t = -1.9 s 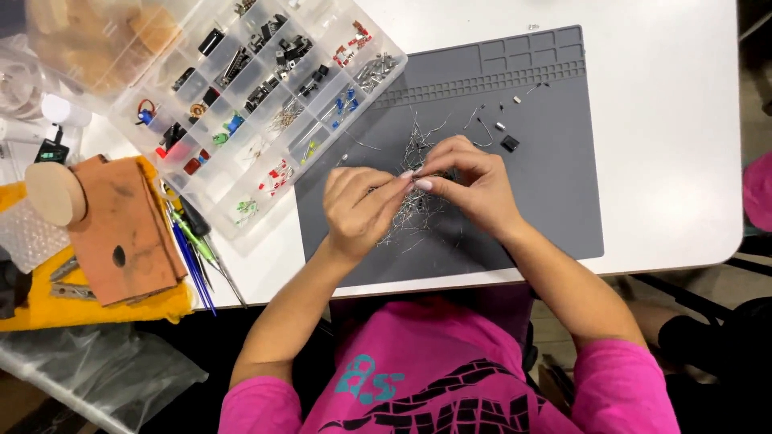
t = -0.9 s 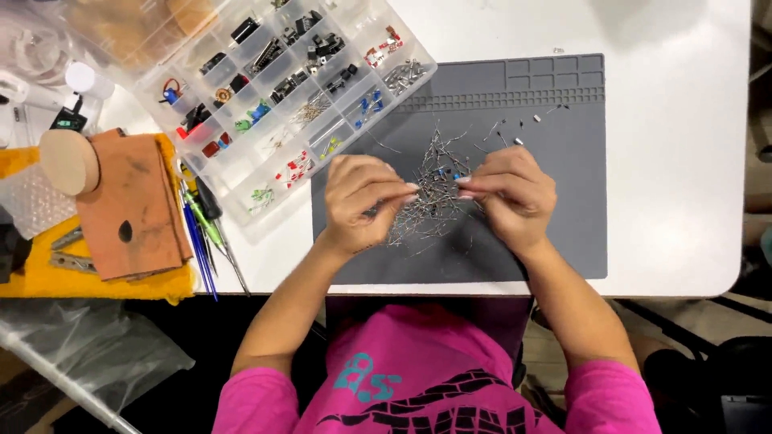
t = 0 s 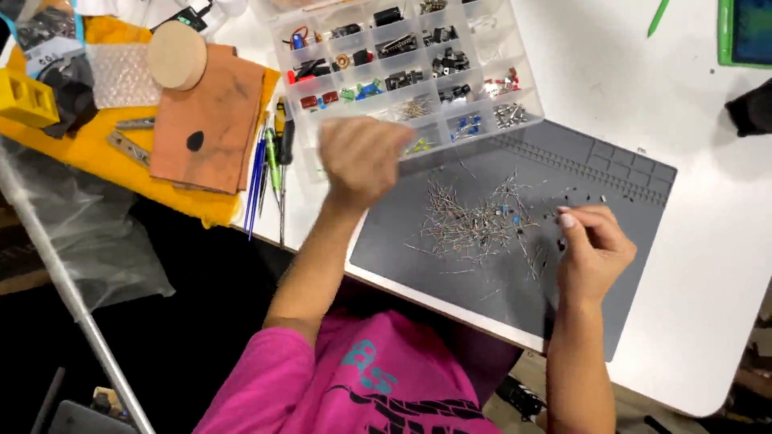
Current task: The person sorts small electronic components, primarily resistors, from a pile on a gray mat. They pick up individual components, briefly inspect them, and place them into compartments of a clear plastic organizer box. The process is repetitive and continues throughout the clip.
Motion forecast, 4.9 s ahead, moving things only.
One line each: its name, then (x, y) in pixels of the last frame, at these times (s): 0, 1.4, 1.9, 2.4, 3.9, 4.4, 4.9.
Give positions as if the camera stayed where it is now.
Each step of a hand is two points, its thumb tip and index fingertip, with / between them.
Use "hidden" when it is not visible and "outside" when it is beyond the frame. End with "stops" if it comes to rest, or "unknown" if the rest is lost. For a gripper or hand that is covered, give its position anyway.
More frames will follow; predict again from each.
small resistor with wire leads: hidden (466, 221) (483, 221) (488, 215) (488, 225) (371, 123) hidden
left hand: (405, 132)/(412, 136) (457, 216)/(455, 207) (483, 220)/(478, 213) (483, 213)/(482, 215) (486, 215)/(487, 224) (367, 117)/(367, 117) (448, 224)/(442, 195)
right hand: (563, 214)/(563, 214) (475, 229)/(484, 214) (487, 223)/(489, 220) (543, 230)/(551, 197) (495, 228)/(496, 229) (575, 205)/(558, 201) (551, 202)/(535, 202)

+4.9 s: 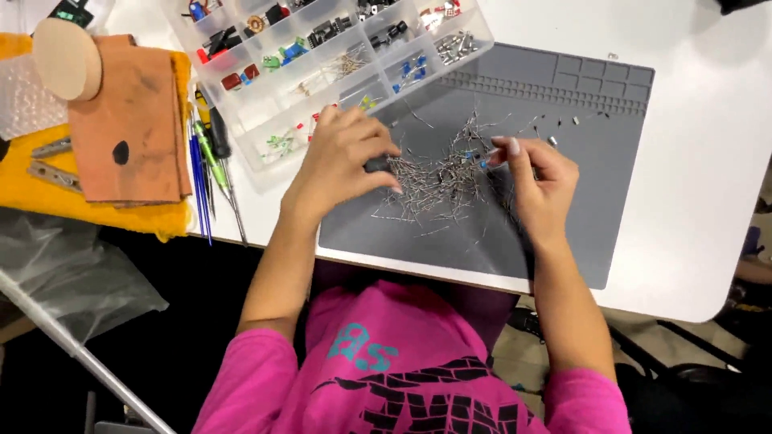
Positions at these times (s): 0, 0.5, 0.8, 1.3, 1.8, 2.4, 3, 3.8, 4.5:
small resistor with wire leads: hidden hidden hidden (472, 158) (455, 171) (300, 88) (295, 82) hidden hidden
small resistor with wire leads: hidden hidden hidden hidden hidden hidden hidden (461, 164) (433, 153)
left hand: (408, 186)/(395, 156) (417, 183)/(413, 176) (433, 176)/(430, 173) (440, 174)/(436, 172) (451, 173)/(454, 167) (296, 83)/(298, 86) (289, 86)/(292, 77) (385, 163)/(383, 162) (424, 167)/(424, 143)
right hand: (511, 140)/(495, 143) (466, 159)/(459, 162) (448, 187)/(447, 167) (477, 162)/(475, 160) (454, 177)/(450, 172) (518, 141)/(509, 148) (511, 142)/(490, 149) (467, 157)/(456, 171) (440, 152)/(436, 148)

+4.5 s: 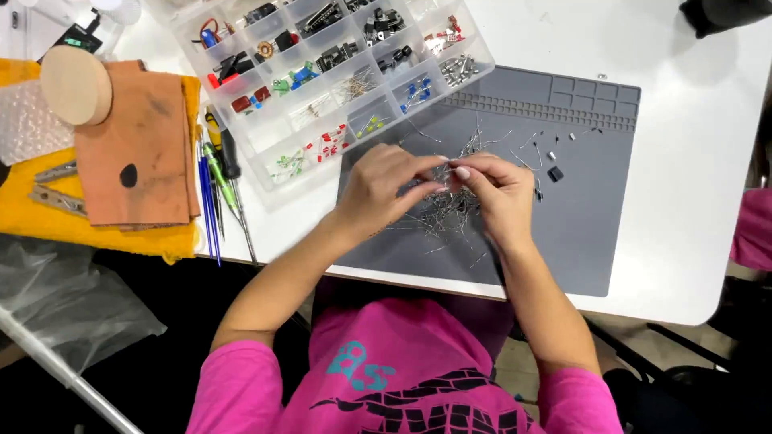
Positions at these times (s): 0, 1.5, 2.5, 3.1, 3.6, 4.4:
small resistor with wire leads: (450, 169) (439, 196) hidden hidden hidden hidden
left hand: (443, 182)/(444, 160) (437, 188)/(439, 192) (395, 154)/(380, 150) (412, 190)/(406, 192) (435, 178)/(437, 177) (439, 183)/(442, 184)
right hand: (455, 168)/(451, 163) (446, 193)/(443, 192) (523, 144)/(497, 147) (496, 150)/(477, 157) (451, 191)/(452, 173) (439, 188)/(443, 178)

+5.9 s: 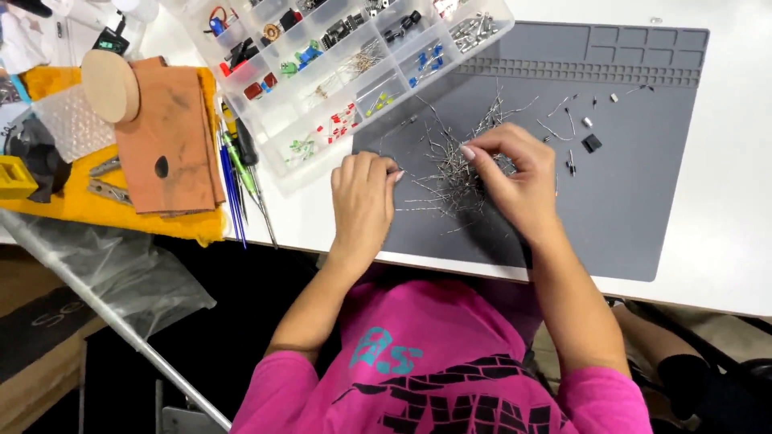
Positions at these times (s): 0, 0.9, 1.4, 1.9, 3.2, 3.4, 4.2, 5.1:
small resistor with wire leads: hidden (439, 182) (423, 187) (432, 197) hidden hidden hidden hidden
left hand: (398, 169)/(394, 172) (430, 184)/(432, 185) (412, 182)/(419, 190) (421, 195)/(424, 201) (366, 106)/(356, 105) (416, 127)/(408, 121) (419, 150)/(425, 151) (361, 53)/(379, 50)
right hand: (463, 145)/(462, 150) (440, 196)/(444, 164) (470, 174)/(476, 171) (440, 195)/(442, 194) (484, 140)/(463, 147) (492, 133)/(470, 142) (517, 129)/(488, 132) (489, 130)/(467, 139)

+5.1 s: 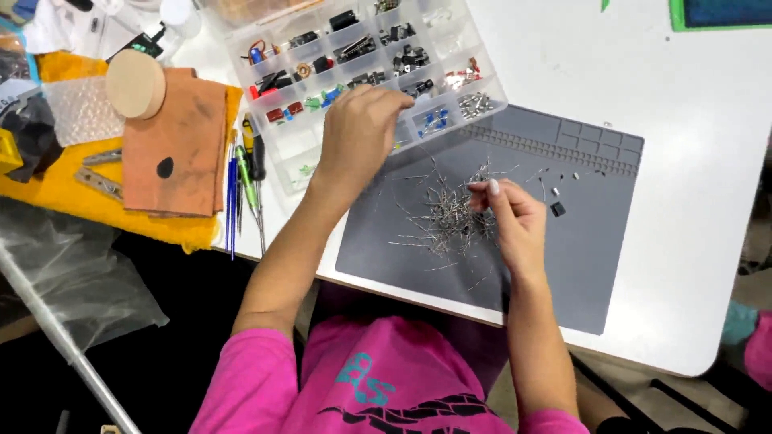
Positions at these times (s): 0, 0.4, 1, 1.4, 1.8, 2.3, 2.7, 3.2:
left hand: (395, 103)/(410, 103) (468, 90)/(474, 98) (492, 96)/(498, 122) (483, 104)/(488, 111) (452, 104)/(467, 109) (483, 184)/(487, 184) (541, 219)/(545, 201) (549, 199)/(548, 196)
right hand: (491, 182)/(471, 187) (483, 187)/(464, 196) (482, 193)/(466, 200) (647, 195)/(620, 186) (619, 183)/(604, 187) (558, 193)/(569, 188) (564, 197)/(565, 197) (566, 214)/(572, 211)

